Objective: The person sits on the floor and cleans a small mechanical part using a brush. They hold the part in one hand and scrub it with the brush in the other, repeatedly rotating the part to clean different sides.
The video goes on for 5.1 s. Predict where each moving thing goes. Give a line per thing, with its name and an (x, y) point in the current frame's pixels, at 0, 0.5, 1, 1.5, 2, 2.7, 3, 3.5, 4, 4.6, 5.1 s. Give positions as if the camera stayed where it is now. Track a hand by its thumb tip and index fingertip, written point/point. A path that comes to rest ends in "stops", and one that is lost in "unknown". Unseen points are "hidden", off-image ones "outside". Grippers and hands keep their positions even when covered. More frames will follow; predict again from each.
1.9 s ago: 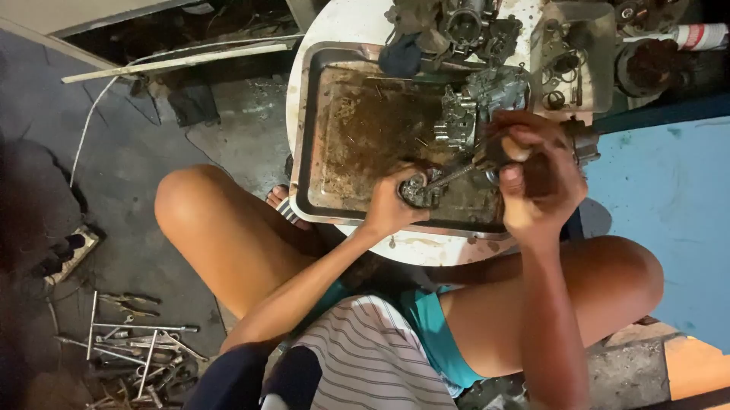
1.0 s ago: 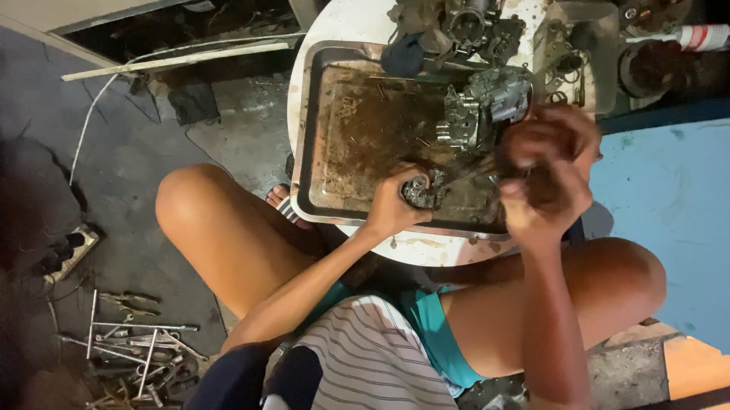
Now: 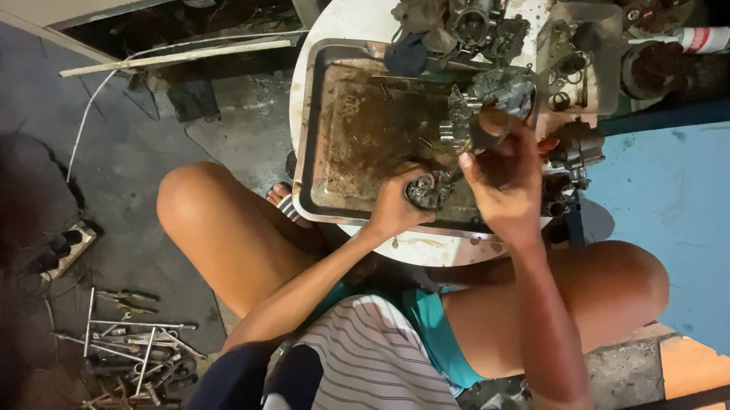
screwdriver with yellowish handle: (473, 151) (529, 145) (591, 96) (585, 94) (474, 163) (520, 130) (531, 154) (543, 156) (548, 129) (524, 143) (497, 192)
left hand: (433, 213)/(431, 186) (434, 212)/(432, 184) (434, 214)/(432, 188) (435, 212)/(432, 179) (427, 210)/(424, 186) (435, 211)/(432, 185) (431, 212)/(427, 188) (434, 212)/(429, 185) (429, 212)/(426, 187) (432, 213)/(427, 186) (431, 209)/(422, 169)
right hand: (462, 155)/(493, 124) (553, 138)/(593, 139) (634, 146)/(583, 142) (624, 150)/(619, 147) (529, 151)/(514, 158) (488, 161)/(473, 135) (552, 167)/(492, 175) (549, 188)/(517, 147) (534, 170)/(522, 148) (505, 182)/(496, 181) (513, 195)/(518, 196)

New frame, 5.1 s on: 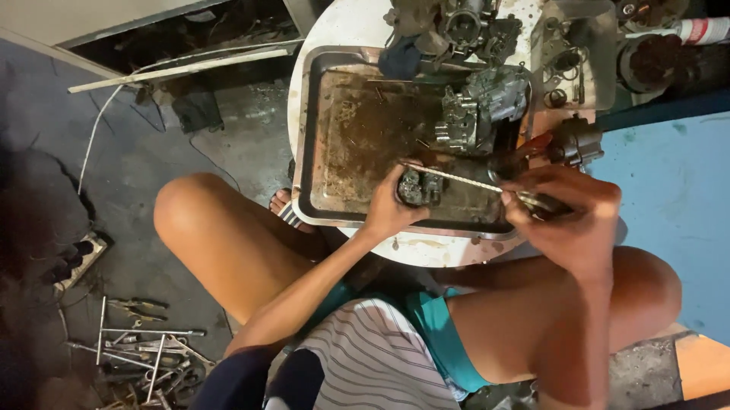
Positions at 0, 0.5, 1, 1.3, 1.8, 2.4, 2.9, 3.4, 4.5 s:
screwdriver with yellowish handle: (490, 188) (504, 205) stops
left hand: (430, 208)/(419, 169) (430, 212)/(424, 184) stops
right hand: (507, 191)/(512, 191) (535, 215)/(529, 211) (538, 208)/(533, 217) (533, 205)/(525, 207) (531, 210)/(528, 210) (527, 211)/(524, 207) (535, 215)/(527, 205) (529, 215)/(520, 203) (521, 210)/(522, 203)

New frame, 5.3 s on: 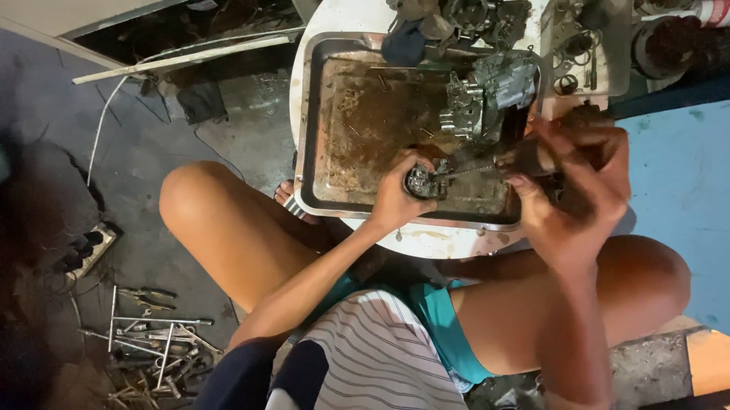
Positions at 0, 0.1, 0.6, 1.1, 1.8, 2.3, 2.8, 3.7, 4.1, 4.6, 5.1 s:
screwdriver with yellowish handle: (496, 164) (497, 164) (502, 165) (510, 151) (527, 150) (500, 147) (413, 129) (398, 132) stops
right hand: (514, 174)/(543, 126) (519, 176)/(547, 129) (518, 152)/(552, 143) (499, 149)/(552, 115) (531, 144)/(596, 120) (502, 151)/(554, 146) (432, 142)/(453, 131) (421, 153)/(422, 136) (435, 156)/(426, 148) (427, 206)/(427, 187) (438, 199)/(447, 182)

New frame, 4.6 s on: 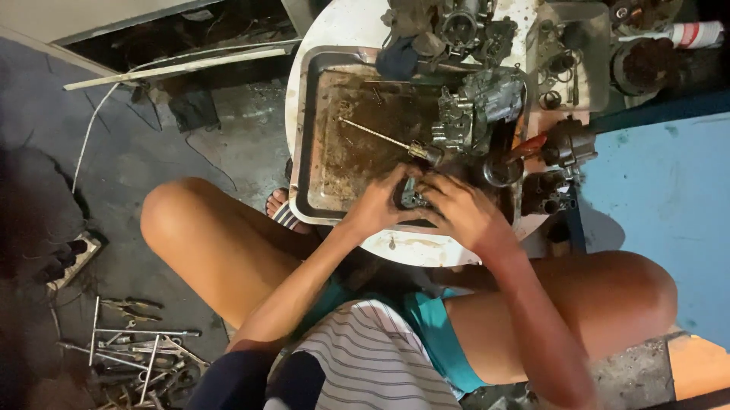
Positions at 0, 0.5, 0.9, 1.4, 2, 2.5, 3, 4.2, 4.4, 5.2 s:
small metal carburetor body: (413, 194) (416, 194) (415, 194) (420, 199) hidden hidden (419, 176) stops
carburetor throttle slide with needle and linkage: hidden (433, 188) (448, 180) (440, 183) (410, 176) (404, 168) (429, 171) (434, 189) (434, 189) (426, 181)
left hand: (429, 215)/(419, 174) (427, 211)/(422, 172) (427, 221)/(419, 179) (427, 218)/(420, 181) (421, 195)/(433, 174) (417, 185)/(424, 154) (412, 201)/(429, 179) (429, 226)/(428, 178) (426, 223)/(426, 178) (398, 180)/(414, 158)
right hand: (421, 214)/(421, 196) (432, 207)/(441, 191) (455, 190)/(459, 172) (468, 174)/(469, 159) (426, 204)/(427, 203) (411, 196)/(422, 195) (458, 164)/(457, 123) (452, 182)/(470, 172) (453, 182)/(469, 174) (468, 181)/(468, 187)

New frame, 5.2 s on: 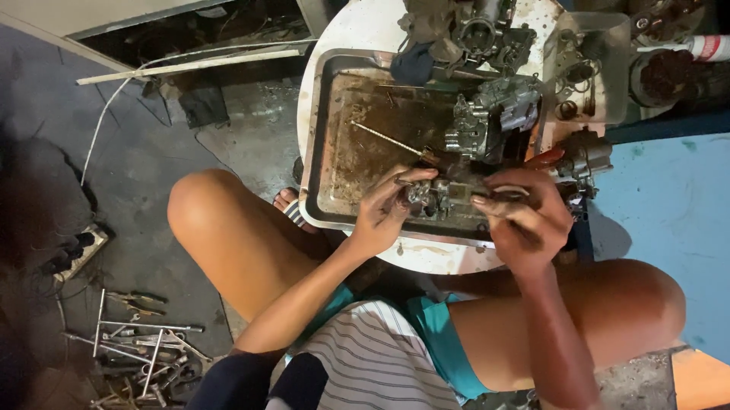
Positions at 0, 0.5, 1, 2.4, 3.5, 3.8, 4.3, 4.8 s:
carburetor throttle slide with needle and linkage: (441, 196) (440, 203) (416, 193) (462, 189) (457, 191) stops
left hand: (414, 194)/(431, 174) (409, 202)/(424, 183) (386, 177)/(406, 188) (440, 201)/(447, 202) (436, 205)/(442, 217) (436, 206)/(442, 219) (442, 211)/(447, 218) (440, 211)/(448, 219)
right hand: (483, 197)/(483, 203) (492, 229)/(499, 208) (436, 236)/(434, 220) (499, 173)/(509, 183) (485, 164)/(494, 171) (479, 164)/(489, 176) (482, 166)/(491, 174) (490, 161)/(496, 165)

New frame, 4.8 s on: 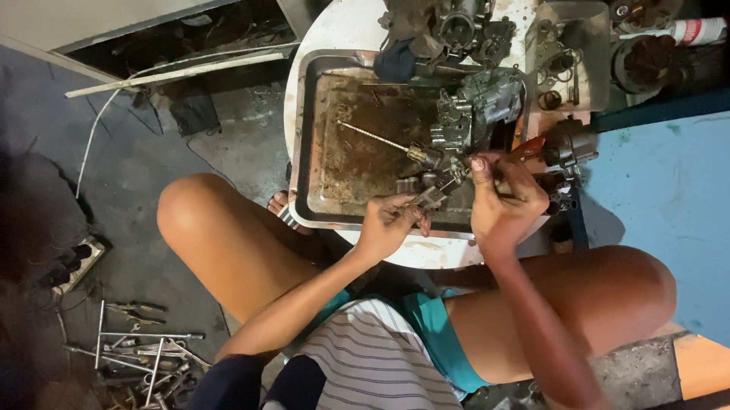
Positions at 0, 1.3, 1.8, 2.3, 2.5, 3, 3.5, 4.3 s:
carburetor throttle slide with needle and linkage: (441, 188) (446, 202) (449, 180) (452, 182) (450, 180) (439, 177) (436, 177) (435, 184)
left hand: (427, 204)/(436, 212) (424, 204)/(438, 208) (424, 196)/(431, 202) (429, 197)/(423, 172) (432, 203)/(424, 176) (425, 206)/(414, 181) (416, 203)/(409, 178) (406, 193)/(405, 183)
right hand: (472, 152)/(479, 156) (471, 189)/(471, 200) (484, 176)/(493, 185) (487, 158)/(489, 151) (485, 159)/(487, 151) (431, 194)/(464, 148) (440, 184)/(458, 144) (483, 191)/(484, 187)

